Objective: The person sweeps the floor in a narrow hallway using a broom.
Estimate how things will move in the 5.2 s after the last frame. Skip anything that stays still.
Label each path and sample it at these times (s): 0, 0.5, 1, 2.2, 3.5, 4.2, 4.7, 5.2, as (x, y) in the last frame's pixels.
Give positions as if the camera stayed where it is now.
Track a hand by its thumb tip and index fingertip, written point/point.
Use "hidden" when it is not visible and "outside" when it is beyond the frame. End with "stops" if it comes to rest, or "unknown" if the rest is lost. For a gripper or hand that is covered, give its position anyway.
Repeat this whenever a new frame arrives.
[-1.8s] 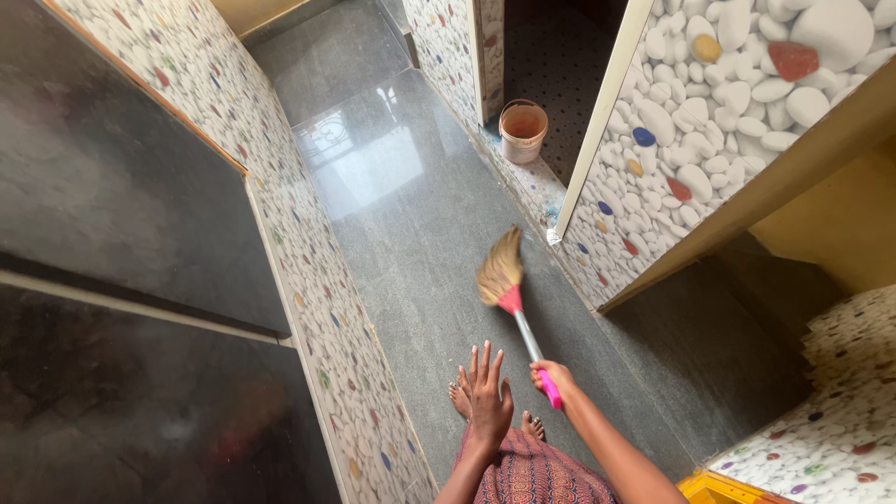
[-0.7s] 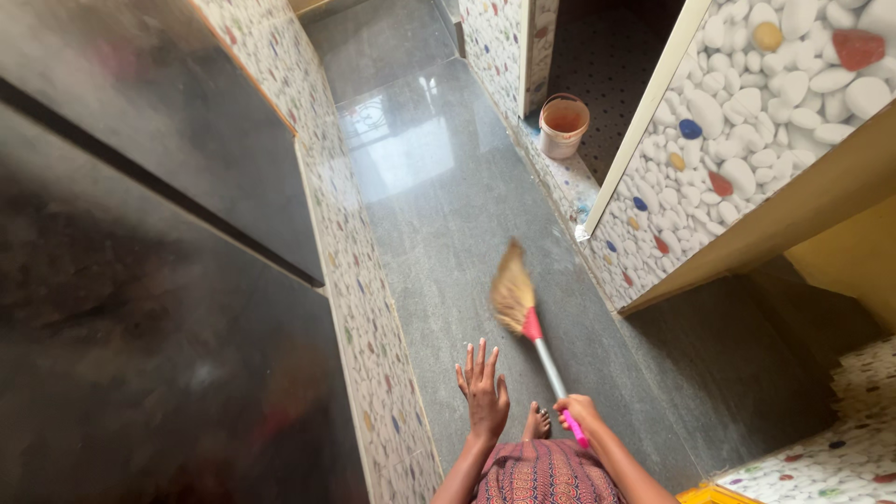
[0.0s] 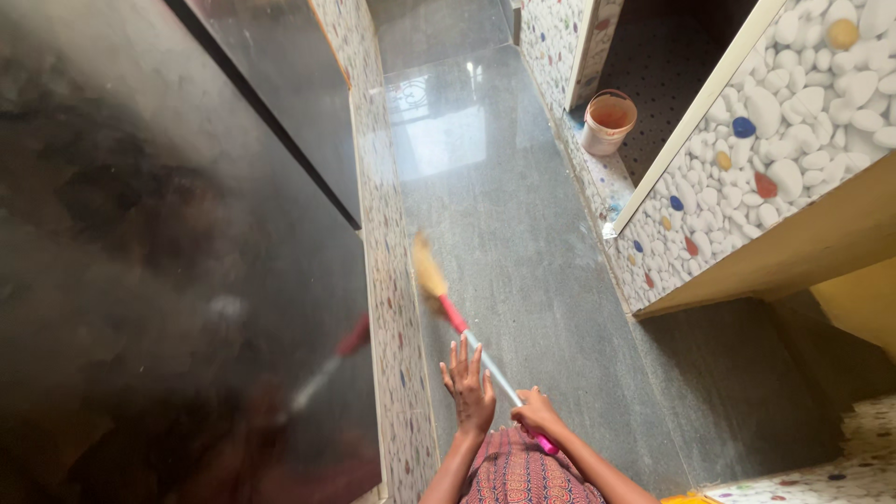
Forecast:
grass broom with pink and silver handle: (465, 330) (521, 346) (482, 361) (494, 359) (486, 373) (557, 311) (472, 330) (536, 284)
left hand: (486, 373)/(479, 346) (480, 388)/(477, 358) (479, 411)/(474, 382) (504, 414)/(496, 385) (517, 410)/(501, 385) (512, 387)/(491, 365) (497, 362)/(478, 335) (482, 339)/(466, 313)
right hand: (512, 414)/(509, 405) (541, 420)/(542, 420) (525, 459)/(522, 445) (550, 444)/(544, 430) (549, 434)/(544, 425) (577, 386)/(582, 387) (527, 388)/(529, 387) (549, 342)/(553, 346)

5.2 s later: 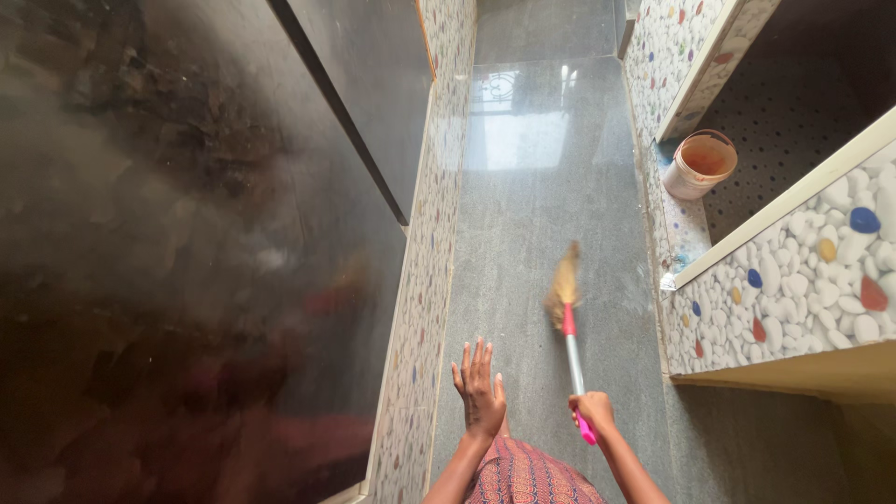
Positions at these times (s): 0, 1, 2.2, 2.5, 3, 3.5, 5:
grass broom with pink and silver handle: (570, 335) (523, 304) (505, 303) (551, 292) (502, 256) (526, 249) (576, 217)
left hand: (498, 377)/(488, 346) (490, 332)/(486, 301) (485, 330)/(481, 299) (486, 325)/(483, 295) (489, 304)/(486, 274) (507, 276)/(504, 247) (529, 249)/(527, 222)
right hand: (566, 400)/(569, 406) (534, 370)/(535, 373) (522, 367)/(524, 367) (548, 349)/(550, 354) (522, 334)/(523, 325) (544, 308)/(546, 310) (574, 261)/(575, 265)

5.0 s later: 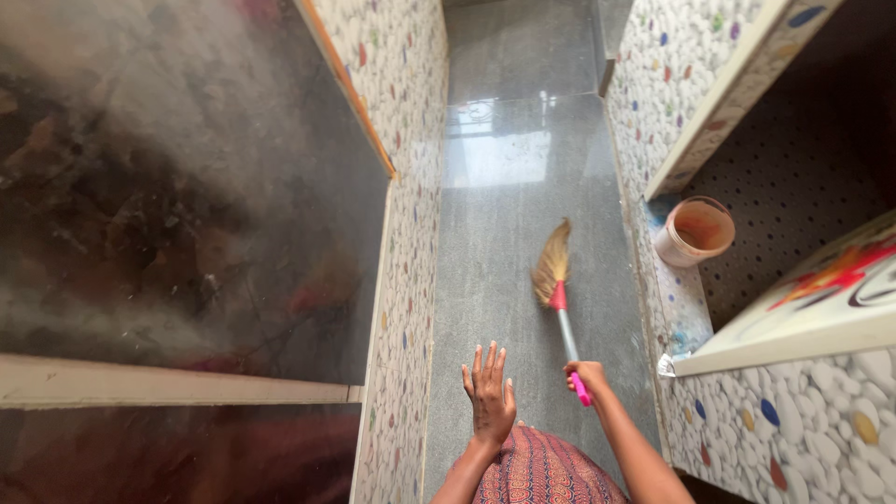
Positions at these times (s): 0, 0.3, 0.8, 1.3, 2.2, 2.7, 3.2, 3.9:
grass broom with pink and silver handle: (561, 309) (587, 325) (604, 366) (604, 409) (626, 481) outside outside outside
left hand: (507, 382)/(503, 351) (515, 390)/(515, 359) (521, 425)/(525, 394) (505, 433)/(508, 401) outside/(571, 495) outside outside outside
right hand: (562, 363)/(563, 367) (582, 375)/(582, 380) (596, 412)/(596, 418) (596, 458)/(594, 463) outside outside outside outside

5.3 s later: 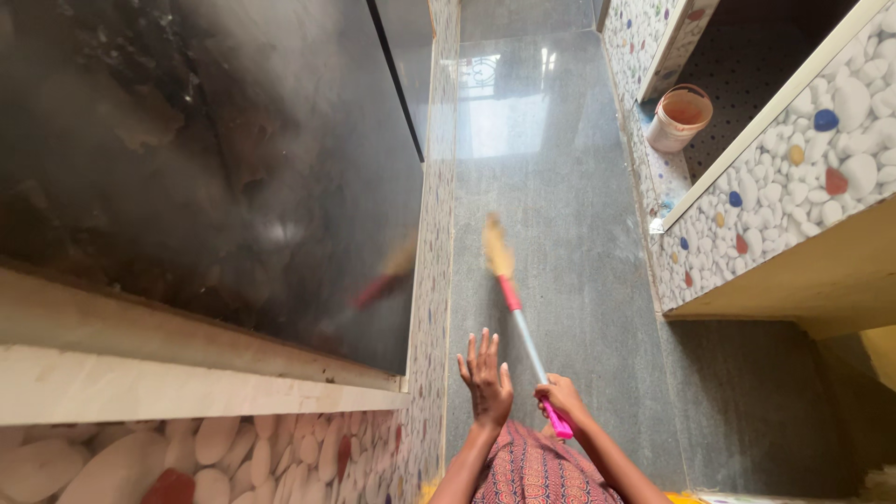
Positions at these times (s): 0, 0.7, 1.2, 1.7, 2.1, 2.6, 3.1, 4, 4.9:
grass broom with pink and silver handle: (515, 311) (546, 334) (495, 336) (578, 381) (608, 348) (552, 375) (625, 375) (675, 503) (624, 396)
left hand: (503, 367)/(494, 336) (485, 373)/(478, 343) (525, 369)/(524, 338) (562, 376)/(569, 343) (581, 371)/(589, 341) (607, 374)/(622, 344) (600, 383)/(620, 357) (636, 433)/(666, 414) (614, 415)/(638, 392)
right hand: (533, 390)/(535, 390) (544, 389)/(544, 395) (536, 415)/(537, 416) (604, 435)/(601, 438) (603, 436)/(607, 435) (593, 458)/(590, 458) (606, 442)/(610, 445) outside (578, 467)/(586, 461)

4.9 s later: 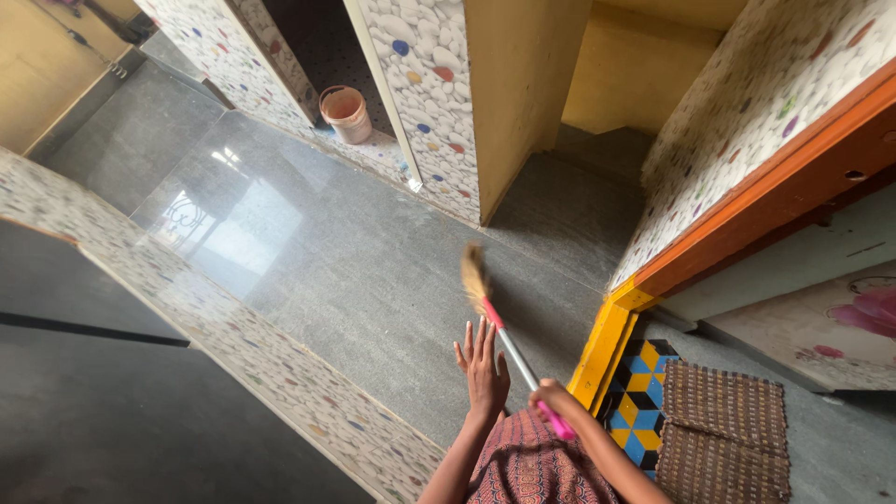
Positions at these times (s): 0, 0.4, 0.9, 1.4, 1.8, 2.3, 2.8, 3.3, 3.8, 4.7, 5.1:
grass broom with pink and silver handle: (500, 328) (558, 325) (588, 320) (598, 290) (609, 281) (607, 251) (583, 243) (514, 273) (490, 292) (523, 315) (550, 369)
left hand: (500, 352)/(491, 323) (520, 354)/(516, 324) (539, 353)/(537, 322) (560, 330)/(558, 300) (562, 317)/(560, 288) (555, 307)/(550, 278) (536, 305)/(527, 278) (517, 311)/(506, 284) (512, 320)/(501, 294) (471, 348)/(462, 322) (475, 351)/(464, 323)
right hand: (532, 404)/(533, 393) (554, 396)/(558, 397) (578, 384)/(581, 376) (599, 362)/(604, 347) (602, 340)/(606, 342) (597, 319)/(603, 319) (580, 302)/(585, 297) (547, 346)/(548, 336) (525, 358)/(527, 354) (530, 399)/(534, 393) (527, 407)/(525, 411)

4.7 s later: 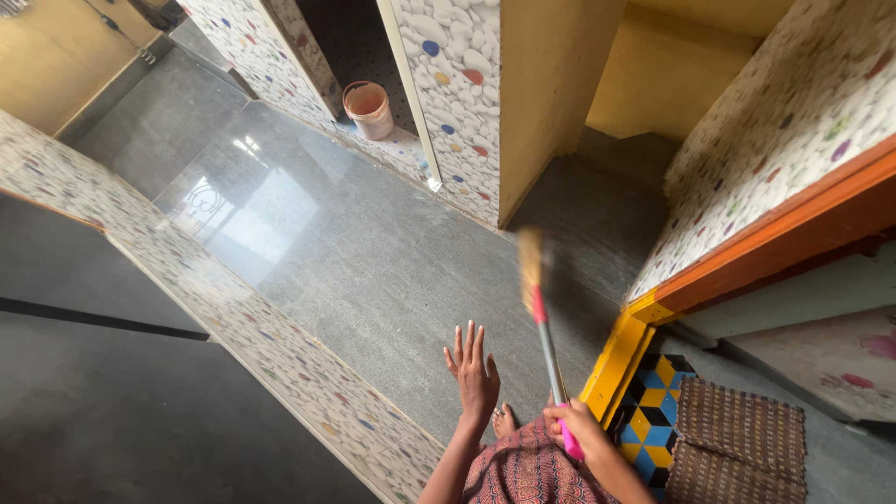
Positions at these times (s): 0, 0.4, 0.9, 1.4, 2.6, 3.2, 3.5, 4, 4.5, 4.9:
grass broom with pink and silver handle: (542, 323) (565, 379) (491, 337) (526, 385) (510, 392) (461, 342) (505, 344) (445, 298) (498, 294) (455, 291)
left hand: (488, 355)/(480, 328) (491, 358)/(483, 330) (460, 373)/(445, 346) (460, 383)/(444, 356) (448, 393)/(430, 367) (447, 388)/(432, 361) (451, 367)/(438, 340) (437, 367)/(424, 340) (434, 364)/(421, 338) (431, 358)/(416, 333)
right hand: (544, 409)/(548, 403) (539, 417)/(537, 420) (495, 381)/(499, 382) (505, 420)/(512, 424) (489, 405)/(497, 405) (488, 405)/(493, 406) (489, 400)/(497, 399) (461, 350)/(466, 348) (497, 355)/(501, 354) (474, 361)/(478, 355)

